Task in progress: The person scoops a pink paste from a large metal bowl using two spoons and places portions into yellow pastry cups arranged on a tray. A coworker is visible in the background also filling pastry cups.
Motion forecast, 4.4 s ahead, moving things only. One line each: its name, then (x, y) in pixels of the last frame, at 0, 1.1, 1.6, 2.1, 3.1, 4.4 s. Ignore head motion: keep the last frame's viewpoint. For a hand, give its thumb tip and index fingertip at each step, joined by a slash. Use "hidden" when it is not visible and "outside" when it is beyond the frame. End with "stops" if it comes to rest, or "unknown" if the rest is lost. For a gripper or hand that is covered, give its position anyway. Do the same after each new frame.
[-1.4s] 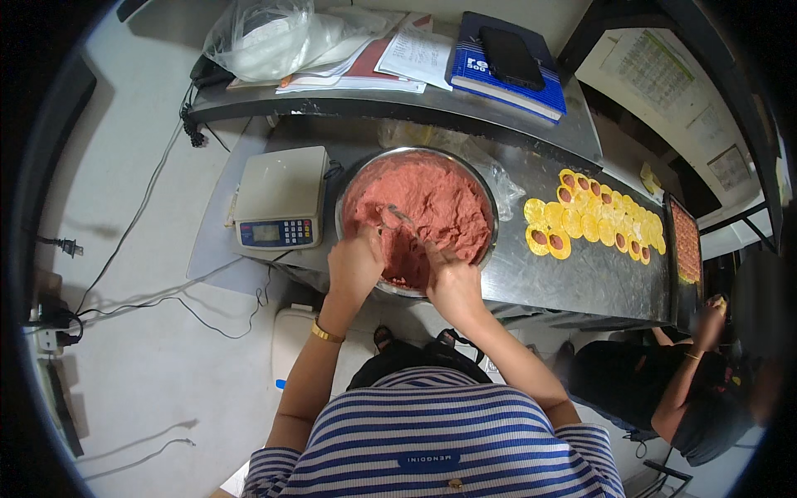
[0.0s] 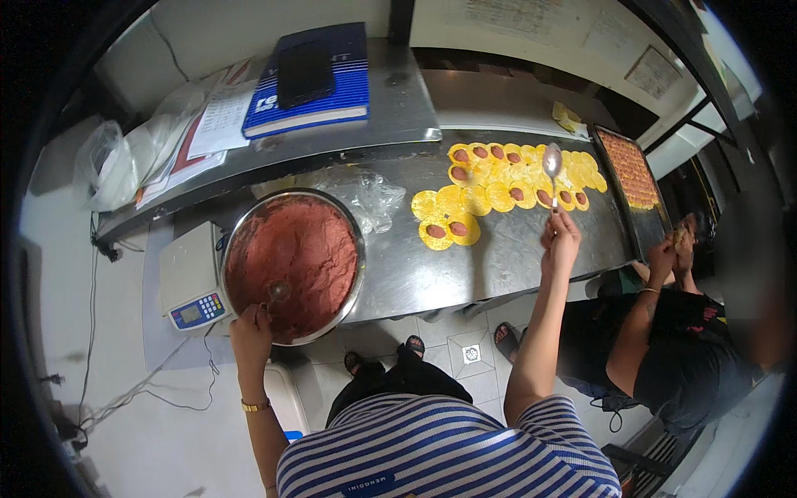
metal spoon: (552, 166) (304, 290) (282, 262) (282, 260) (284, 263) (309, 259)
round metal scoop spoon: (278, 294) (253, 278) (276, 273) (277, 271) (273, 277) (277, 272)
left hand: (260, 308)/(263, 310) (242, 297)/(246, 307) (258, 288)/(265, 300) (259, 281)/(264, 298) (254, 288)/(257, 307) (258, 291)/(262, 292)
right hand: (542, 219)/(541, 203) (321, 307)/(327, 301) (336, 282)/(310, 257) (341, 292)/(309, 264) (341, 301)/(309, 272) (342, 287)/(325, 267)

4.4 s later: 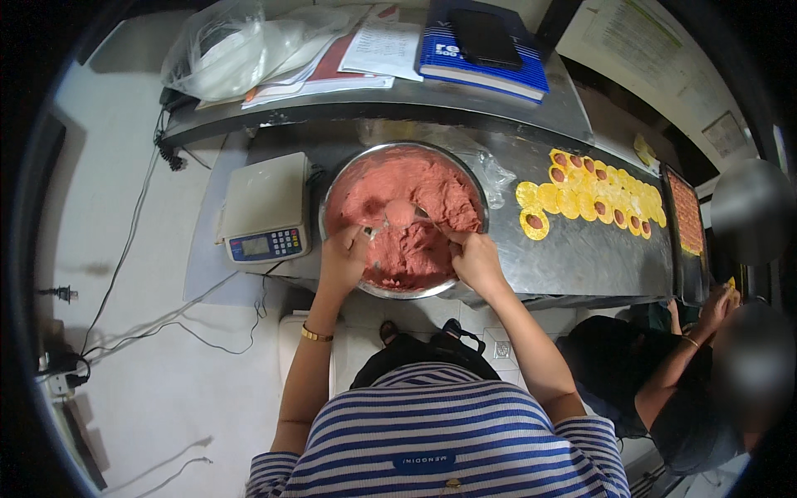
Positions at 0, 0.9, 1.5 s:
metal spoon: (423, 215) (432, 208) (441, 211)
round metal scoop spoon: (390, 219) (404, 214) (422, 212)
left hand: (364, 234)/(365, 237) (388, 223)/(388, 222) (412, 225)/(402, 232)
right hand: (453, 251)/(438, 227) (464, 263)/(459, 229) (474, 243)/(467, 225)

